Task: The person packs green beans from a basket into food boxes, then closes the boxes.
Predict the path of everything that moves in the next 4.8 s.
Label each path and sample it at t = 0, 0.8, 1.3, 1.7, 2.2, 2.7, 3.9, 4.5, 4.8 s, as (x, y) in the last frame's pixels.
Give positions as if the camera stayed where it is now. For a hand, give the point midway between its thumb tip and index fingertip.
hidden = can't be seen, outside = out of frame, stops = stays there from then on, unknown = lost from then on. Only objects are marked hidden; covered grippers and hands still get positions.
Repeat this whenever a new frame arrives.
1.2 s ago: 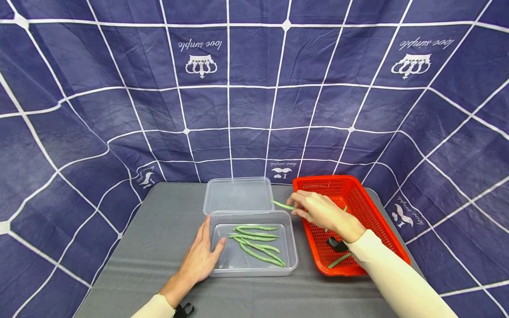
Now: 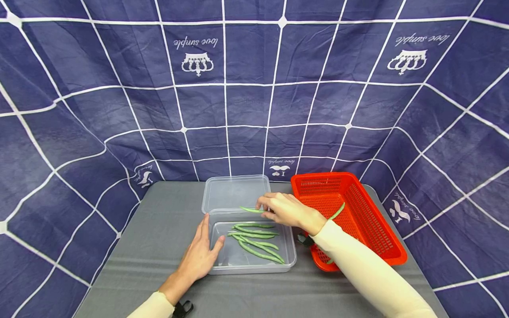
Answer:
green bean: (259, 211) (256, 218) (257, 224) stops
right hand: (257, 216) (252, 217) (255, 216) (262, 214) (277, 209) (293, 206) (328, 212) (333, 219) (335, 222)

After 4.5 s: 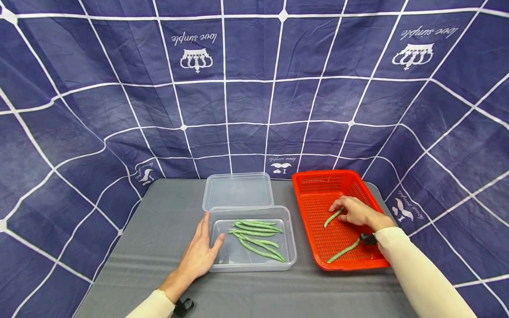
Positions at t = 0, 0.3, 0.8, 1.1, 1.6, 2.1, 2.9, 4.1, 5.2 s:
green bean: (335, 215) (336, 217) (337, 217) (335, 216) (330, 214) (327, 210) (317, 209) (288, 219) (256, 237)
right hand: (335, 217) (337, 221) (337, 221) (336, 220) (332, 216) (328, 212) (320, 210) (292, 220) (257, 241)

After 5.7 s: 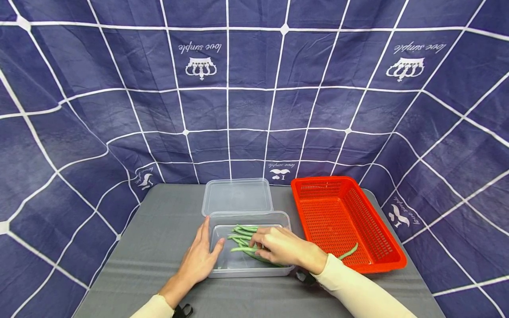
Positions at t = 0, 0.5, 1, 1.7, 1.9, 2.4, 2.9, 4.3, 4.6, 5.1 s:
green bean: (251, 250) (254, 250) (264, 247) stops
green bean: (346, 255) (346, 255) (346, 255) (346, 255) (346, 255) (346, 255) (353, 258) (336, 234) (336, 225) (337, 219)
right hand: (250, 255) (249, 257) (258, 253) (295, 234) (307, 233) (332, 248) (342, 261) (337, 237) (335, 232) (336, 225)

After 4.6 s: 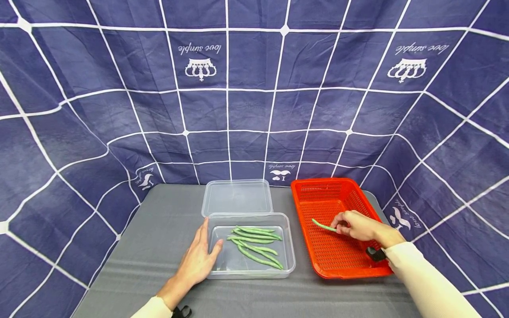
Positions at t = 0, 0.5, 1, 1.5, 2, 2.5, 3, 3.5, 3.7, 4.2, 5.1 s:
green bean: (332, 230) (333, 223) (326, 220) (316, 221) (301, 224) (286, 230) (275, 236) (267, 241) (264, 243) (260, 247) (255, 267)
right hand: (335, 234) (336, 228) (327, 225) (317, 225) (303, 228) (287, 234) (275, 240) (268, 245) (265, 248) (259, 252) (253, 256)

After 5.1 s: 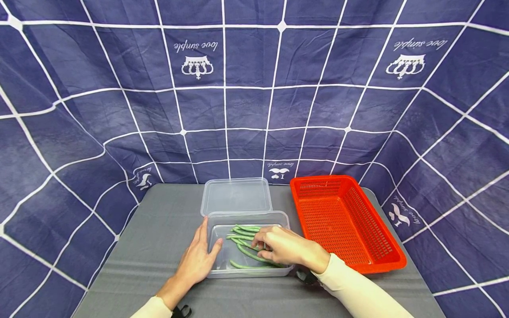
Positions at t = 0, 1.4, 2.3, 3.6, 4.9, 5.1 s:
left hand: (209, 230) (209, 230) (205, 206) (214, 196) (211, 191) (209, 189)
right hand: (252, 255) (260, 238) (263, 202) (255, 196) (258, 184) (260, 184)

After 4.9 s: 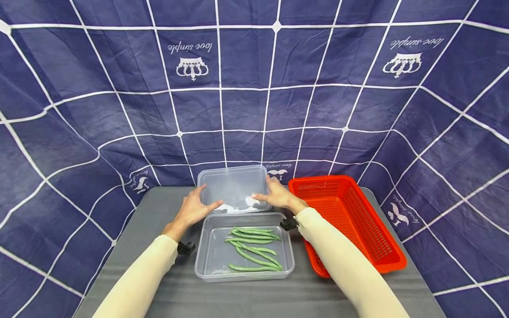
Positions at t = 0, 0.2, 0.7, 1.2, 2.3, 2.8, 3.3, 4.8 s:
clear plastic food box lid: (233, 190) (233, 188) (233, 185) (236, 184) (243, 190) (243, 198) (244, 212) (246, 241)
left hand: (208, 194) (207, 192) (201, 187) (198, 186) (200, 194) (197, 206) (196, 221) (201, 268)
right hand: (256, 186) (258, 185) (263, 182) (269, 180) (283, 195) (285, 205) (287, 221) (278, 259)

